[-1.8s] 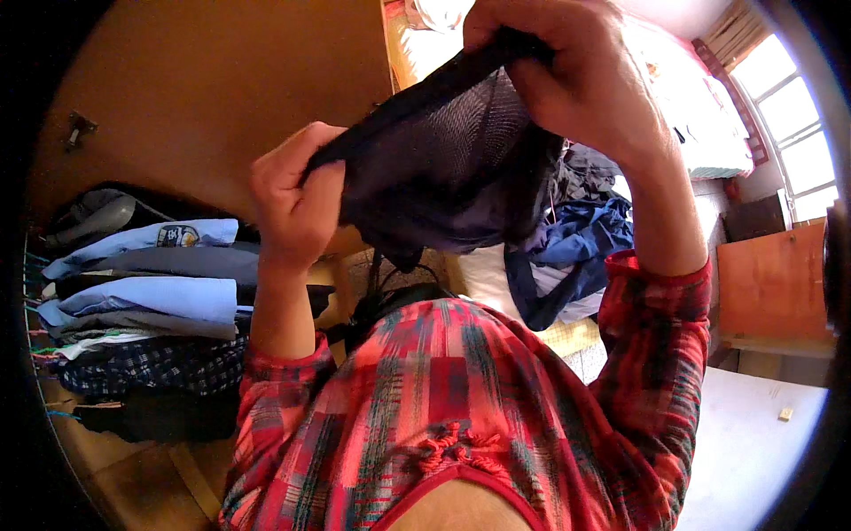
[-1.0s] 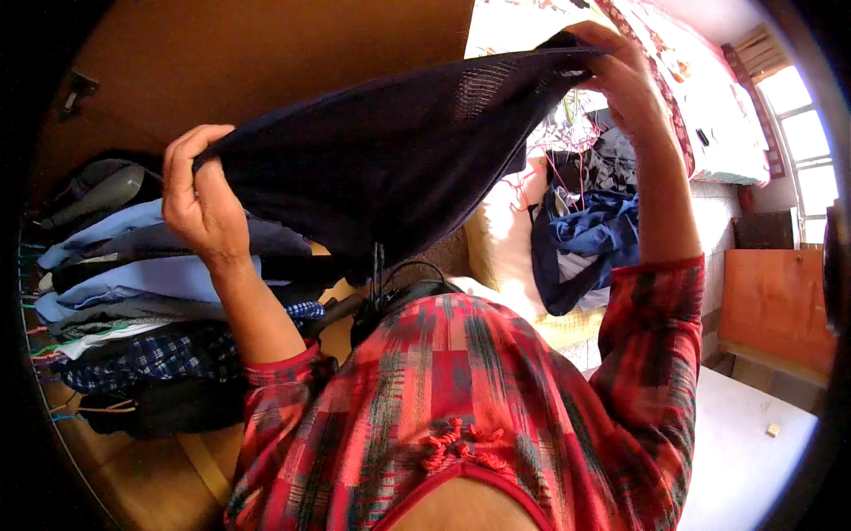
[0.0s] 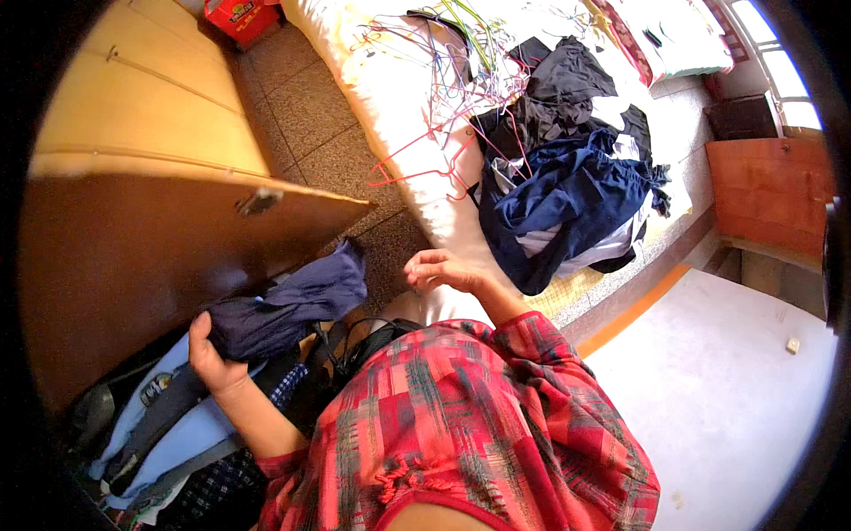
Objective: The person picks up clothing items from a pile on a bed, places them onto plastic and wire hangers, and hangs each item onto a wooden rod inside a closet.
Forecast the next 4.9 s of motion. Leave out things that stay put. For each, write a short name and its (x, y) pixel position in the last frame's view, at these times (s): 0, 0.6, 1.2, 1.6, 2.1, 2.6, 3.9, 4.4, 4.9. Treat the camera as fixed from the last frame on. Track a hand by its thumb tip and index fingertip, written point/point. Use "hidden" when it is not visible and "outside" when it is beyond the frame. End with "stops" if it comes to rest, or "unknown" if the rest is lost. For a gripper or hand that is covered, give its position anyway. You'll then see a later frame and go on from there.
dark navy mesh T-shirt: (290, 305) (321, 269) (349, 259) (335, 272) (338, 256) (361, 243) (294, 329) (274, 446) (352, 435)
red clothes hanger: (428, 159) (428, 159) (431, 157) (447, 198) (528, 144) (559, 159) (484, 243) (349, 455) (420, 390)
left hand: (198, 318)/(211, 298) (208, 329)/(220, 322) (224, 337)/(235, 327) (222, 327)/(228, 313) (240, 301)/(250, 286) (255, 295)/(264, 280) (258, 345)/(261, 324) (253, 448)/(229, 418) (300, 414)/(293, 396)
right hand: (413, 269)/(411, 276) (467, 191)/(468, 190) (456, 191)/(460, 197) (485, 211)/(483, 217) (552, 205)/(548, 199) (568, 190)/(564, 186) (618, 222)/(592, 202) (457, 519)/(439, 487) (312, 424)/(309, 409)

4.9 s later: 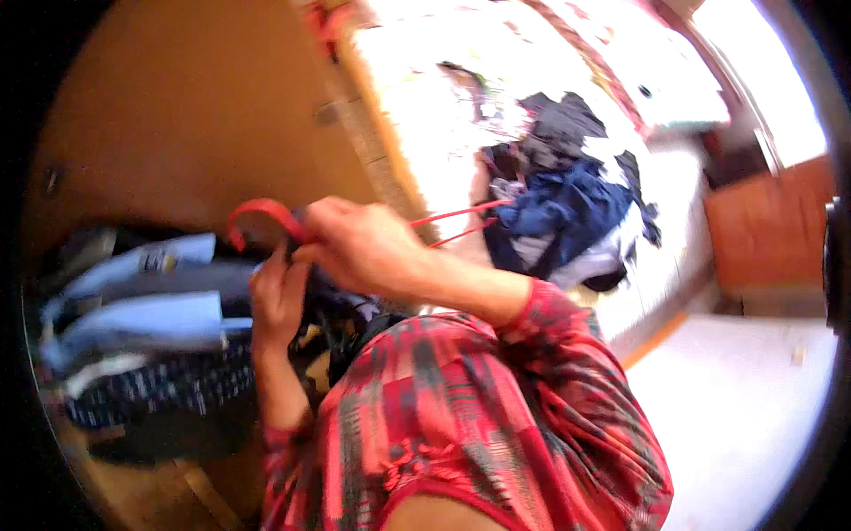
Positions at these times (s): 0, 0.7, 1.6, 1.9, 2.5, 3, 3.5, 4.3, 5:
dark navy mesh T-shirt: (339, 308) (374, 252) (396, 258) (395, 247) (305, 258) (291, 280) (277, 325) (256, 418) (243, 447)
red clothes hanger: (419, 232) (414, 225) (364, 249) (331, 250) (248, 259) (267, 236) (265, 205) (206, 293) (169, 348)
left hand: (302, 258)/(302, 245) (331, 247)/(329, 238) (295, 267)/(295, 263) (300, 257)/(290, 252) (217, 273)/(220, 268) (223, 292)/(199, 257) (187, 373)/(184, 366) (197, 488)/(200, 474) (181, 497)/(172, 478)
right hand: (313, 251)/(318, 230) (392, 241)/(393, 220) (469, 165)/(461, 172) (462, 170)/(462, 174) (426, 168)/(420, 134) (402, 161)/(398, 162) (389, 112)/(393, 116) (365, 109)/(367, 121) (289, 192)/(301, 200)

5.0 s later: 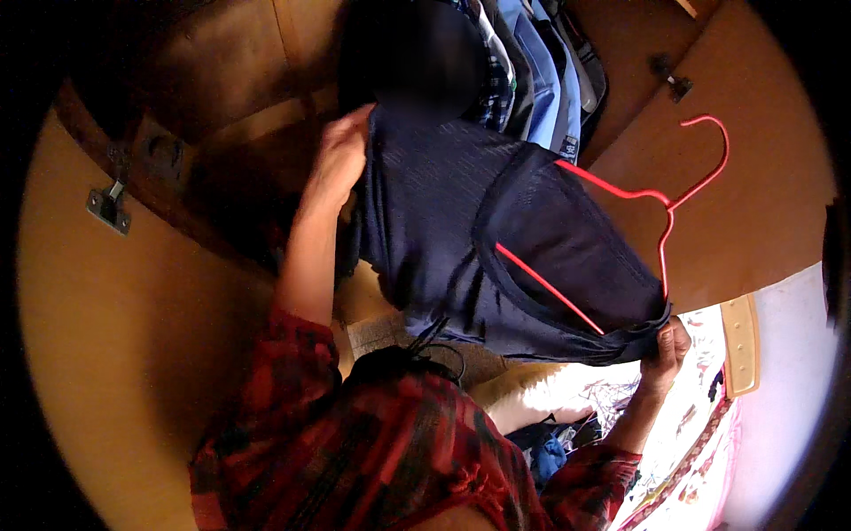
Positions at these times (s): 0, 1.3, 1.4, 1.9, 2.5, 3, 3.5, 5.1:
dark navy mesh T-shirt: (472, 246) (508, 291) (528, 308) (548, 299) (521, 285) (399, 245) (344, 128) (518, 231)
red clothes hanger: (618, 232) (496, 169) (510, 202) (474, 120) (545, 135) (426, 122) outside hidden
left hand: (383, 116)/(406, 116) (368, 134)/(369, 117) (380, 136)/(377, 115) (373, 99)/(380, 91) (406, 107)/(405, 97) (343, 105)/(347, 97) (321, 126)/(325, 116) (542, 355)/(553, 344)
right hand: (667, 326)/(654, 327) (642, 225)/(638, 224) (664, 219)/(658, 217) (699, 272)/(674, 261) (698, 271)/(701, 267) (530, 239)/(525, 238) (411, 45)/(423, 58) (487, 435)/(487, 436)

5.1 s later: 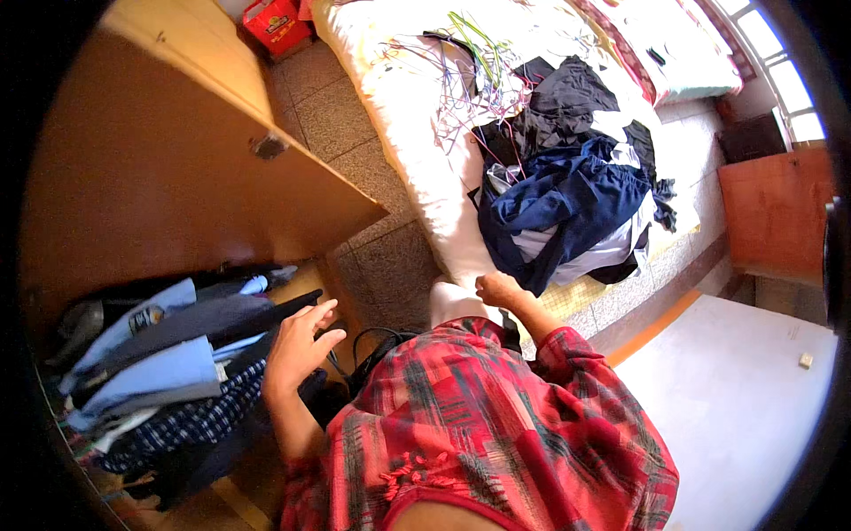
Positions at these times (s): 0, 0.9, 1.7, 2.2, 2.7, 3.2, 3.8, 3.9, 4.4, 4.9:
navy blue sweatpants: (558, 206) (558, 206) (564, 212) (507, 210) (411, 216) (425, 260) (493, 230) (543, 262) (456, 261) (429, 249)
left hand: (343, 334)/(334, 303) (385, 260)/(383, 236) (392, 240)/(396, 215) (450, 180)/(479, 211) (418, 272)/(422, 258) (356, 273)/(357, 259) (358, 233)/(369, 220) (362, 223)/(369, 206) (297, 277)/(321, 284) (309, 226)/(353, 244)
right hand: (479, 295)/(482, 291) (594, 204)/(605, 208) (627, 231)/(623, 219) (540, 247)/(519, 238) (439, 244)/(435, 223) (464, 267)/(467, 276) (643, 261)/(632, 250) (686, 298)/(682, 301) (621, 275)/(627, 273) (544, 281)/(536, 273)

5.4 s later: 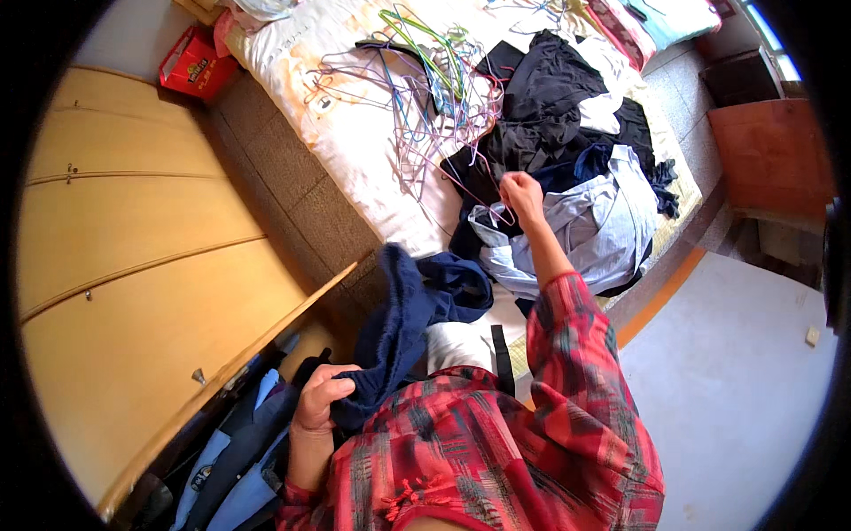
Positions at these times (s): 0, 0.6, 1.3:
navy blue sweatpants: (406, 319) (419, 289) (420, 288)
light purple wire hanger: (439, 133) (439, 133) (519, 111)
left hand: (344, 385)/(369, 380) (359, 361)/(387, 358) (363, 362)/(387, 356)
right hand: (503, 178)/(500, 182) (473, 156)/(479, 162) (543, 134)/(543, 142)

